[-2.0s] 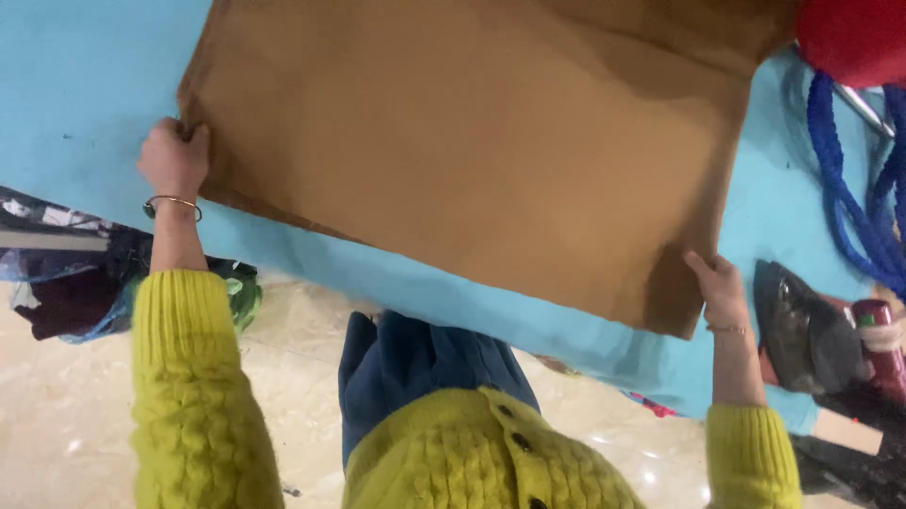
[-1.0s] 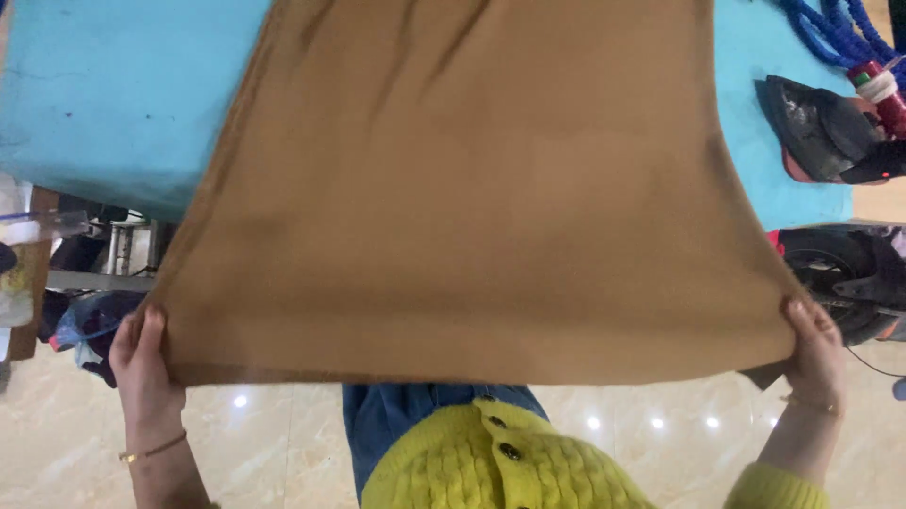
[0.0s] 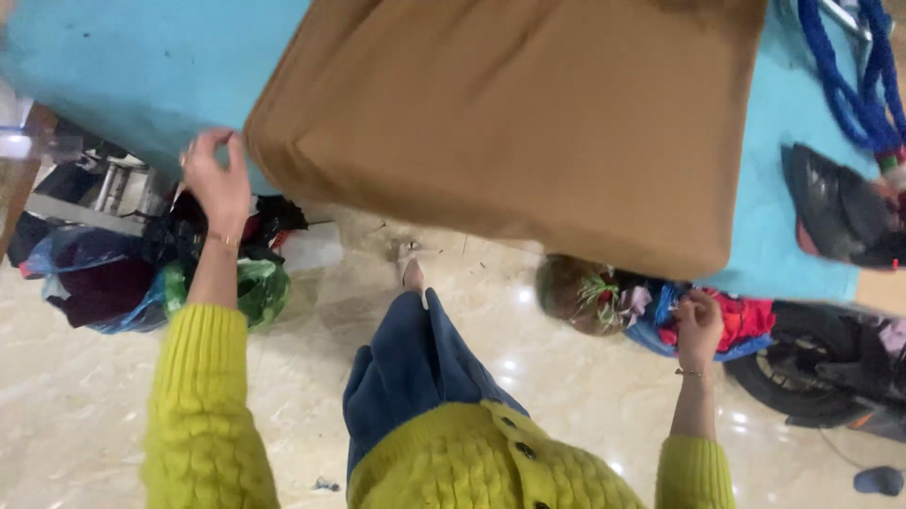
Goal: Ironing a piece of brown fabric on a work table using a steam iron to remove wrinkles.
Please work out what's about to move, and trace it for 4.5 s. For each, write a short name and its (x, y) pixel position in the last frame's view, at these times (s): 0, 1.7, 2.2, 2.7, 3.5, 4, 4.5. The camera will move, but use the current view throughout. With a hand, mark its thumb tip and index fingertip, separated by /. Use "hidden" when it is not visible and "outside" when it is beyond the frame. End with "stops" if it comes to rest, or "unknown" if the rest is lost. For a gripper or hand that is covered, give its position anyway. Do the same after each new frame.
brown fabric: (510, 92) (517, 101) (534, 83) (507, 76) stops
right hand: (688, 301)/(694, 289) outside outside (617, 25)/outside (669, 149)/(685, 133) (754, 192)/(788, 180) (851, 171)/(877, 158)

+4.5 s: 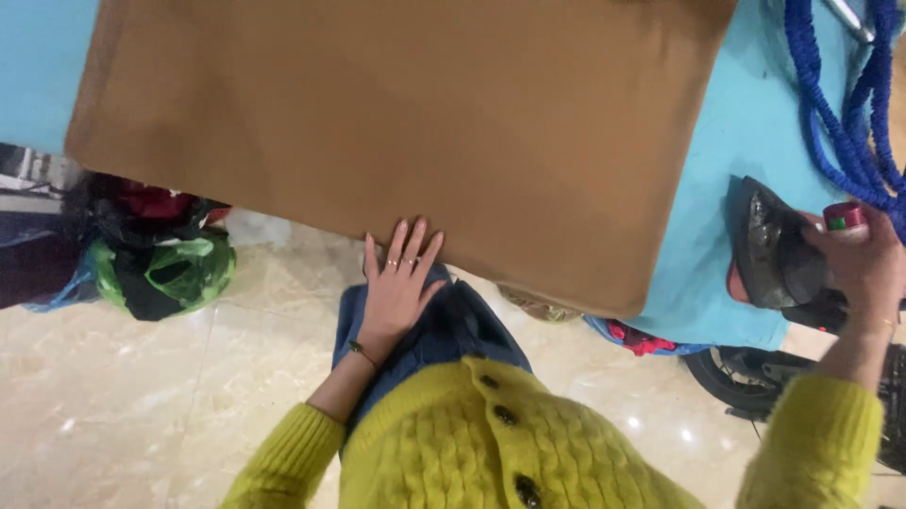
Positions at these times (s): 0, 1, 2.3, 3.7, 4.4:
steam iron with red handle: (807, 252) (577, 205) (585, 145) (584, 253) (584, 253)
left hand: (446, 279)/(441, 233) (466, 284)/(472, 266) (467, 260)/(465, 253) (535, 24)/outside outside
right hand: (807, 227)/(840, 215) (547, 192)/(596, 184) (558, 103)/(610, 120) (599, 41)/(615, 2) (614, 127)/(605, 109)

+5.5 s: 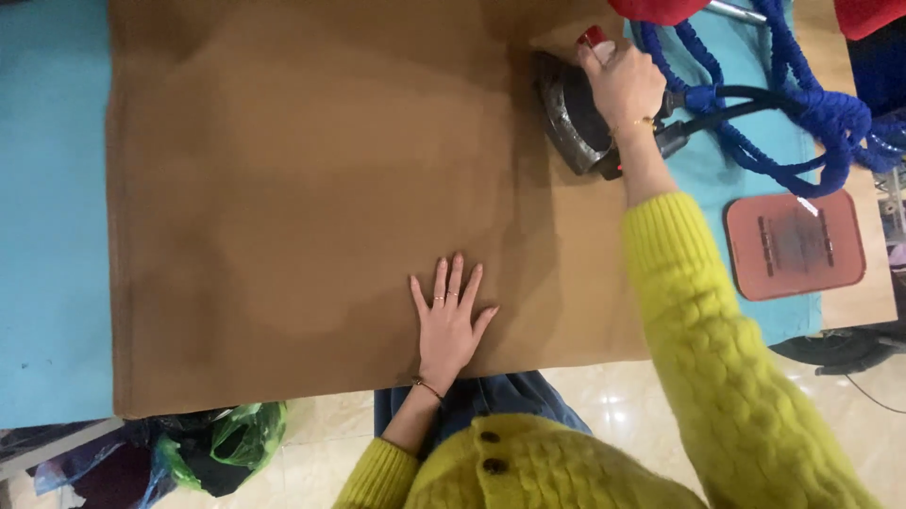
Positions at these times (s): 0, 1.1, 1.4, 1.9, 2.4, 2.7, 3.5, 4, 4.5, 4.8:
steam iron with red handle: (595, 106) (542, 161) (516, 81) (534, 155) (538, 317) (477, 253) (437, 284) (391, 293) (327, 167) (327, 198)
left hand: (496, 307)/(480, 266) (495, 306)/(484, 277) (495, 309)/(483, 279) (448, 312)/(424, 277) (215, 351)/(168, 341) (193, 355)/(144, 345) (182, 355)/(123, 350) stops
right hand: (582, 46)/(615, 62) (508, 133)/(553, 134) (475, 38)/(522, 36) (493, 121)/(534, 120) (510, 331)/(530, 301) (437, 258)/(474, 235) (395, 303)/(434, 271) (343, 309)/(374, 283) (260, 145)/(306, 120) (263, 192)/(306, 165)

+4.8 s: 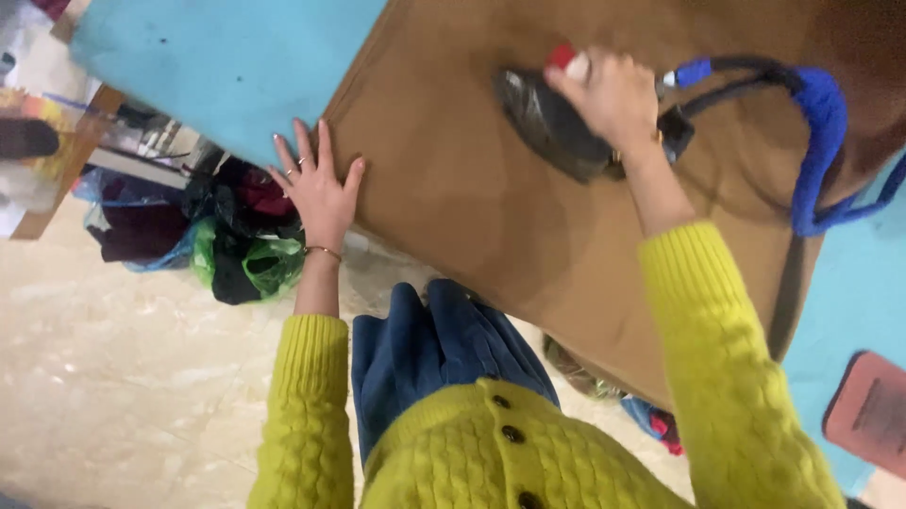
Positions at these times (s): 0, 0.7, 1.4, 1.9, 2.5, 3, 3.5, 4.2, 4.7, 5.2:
steam iron with red handle: (583, 116) (532, 245) (468, 45) (421, 159) (436, 48) (442, 163) (511, 70) (484, 80) (500, 34) outside
left hand: (363, 158)/(323, 120) (358, 160)/(317, 125) (305, 170)/(300, 140) (305, 123)/(302, 95) (311, 107)/(310, 88) (340, 110)/(334, 74) (410, 96)/(408, 62) outside outside outside
right hand: (546, 73)/(588, 76) (500, 248)/(526, 218) (424, 5)/(475, 11) (378, 168)/(417, 152) (395, 17)/(446, 16) (391, 163)/(434, 151) (476, 47)/(520, 52) (437, 80)/(486, 70) (459, 19)/(505, 16) outside

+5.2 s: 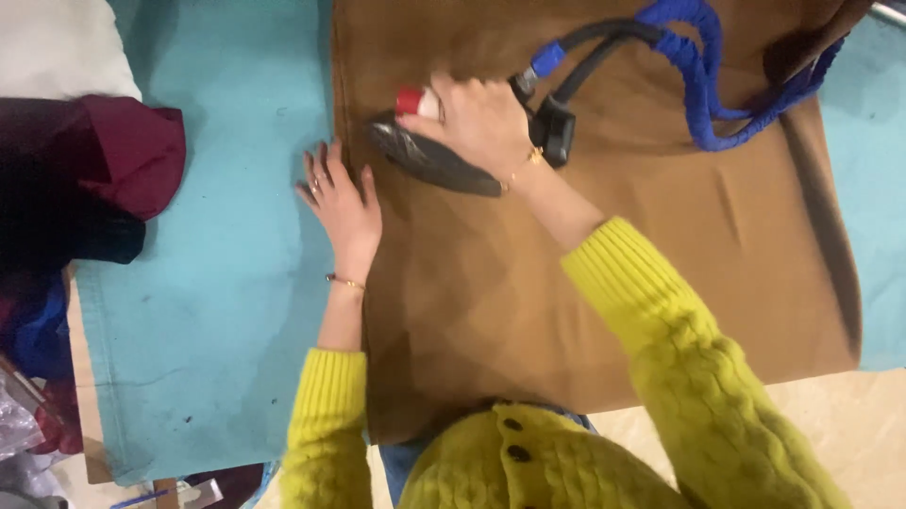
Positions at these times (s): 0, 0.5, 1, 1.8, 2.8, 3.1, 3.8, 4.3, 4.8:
brown fabric: (587, 170) (587, 170) (587, 170) (587, 170) (587, 170) (587, 170) (587, 170) (587, 170) (541, 184)
steam iron with red handle: (460, 141) (564, 337) (602, 219) (580, 213) (609, 160) (607, 152) (619, 153) (649, 157) (649, 157)
left hand: (362, 170)/(336, 141) (464, 238)/(441, 195) (466, 243)/(447, 202) (439, 247)/(409, 208) (563, 353)/(553, 316) (644, 339)/(642, 303) (668, 360)/(685, 311) (556, 310)/(527, 278) (576, 294)/(549, 257)
right hand: (399, 126)/(449, 108) (517, 370)/(546, 332) (563, 206)/(610, 194) (546, 196)/(588, 191) (580, 136)/(615, 126) (582, 133)/(609, 107) (592, 135)/(614, 106) (724, 211)/(731, 197) (741, 124)/(751, 95)

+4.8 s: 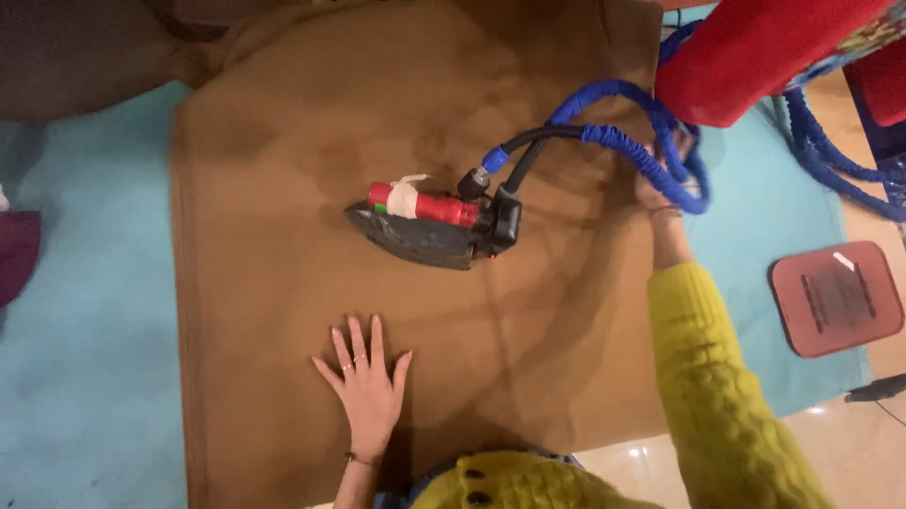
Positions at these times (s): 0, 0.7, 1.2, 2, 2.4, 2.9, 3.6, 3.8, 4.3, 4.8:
steam iron with red handle: (432, 226) (432, 226) (432, 226) (437, 313) (566, 413) (620, 367) (588, 195) (587, 206) (570, 352) (522, 217)
left hand: (410, 353)/(375, 318) (525, 361)/(514, 306) (530, 399)/(525, 339) (231, 405)/(180, 405) (193, 386)/(186, 395) (196, 383)/(170, 379) (274, 272)/(244, 242) (273, 272)/(241, 241) (374, 307)/(342, 276) (482, 371)/(464, 327)
right hand: (587, 181)/(586, 156) (644, 155)/(668, 131) (564, 219)/(567, 209) (396, 310)/(428, 284) (532, 426)/(553, 382) (594, 372)/(623, 341) (548, 172)/(590, 161) (548, 181)/(585, 172) (534, 365)/(563, 337) (480, 201)/(518, 186)

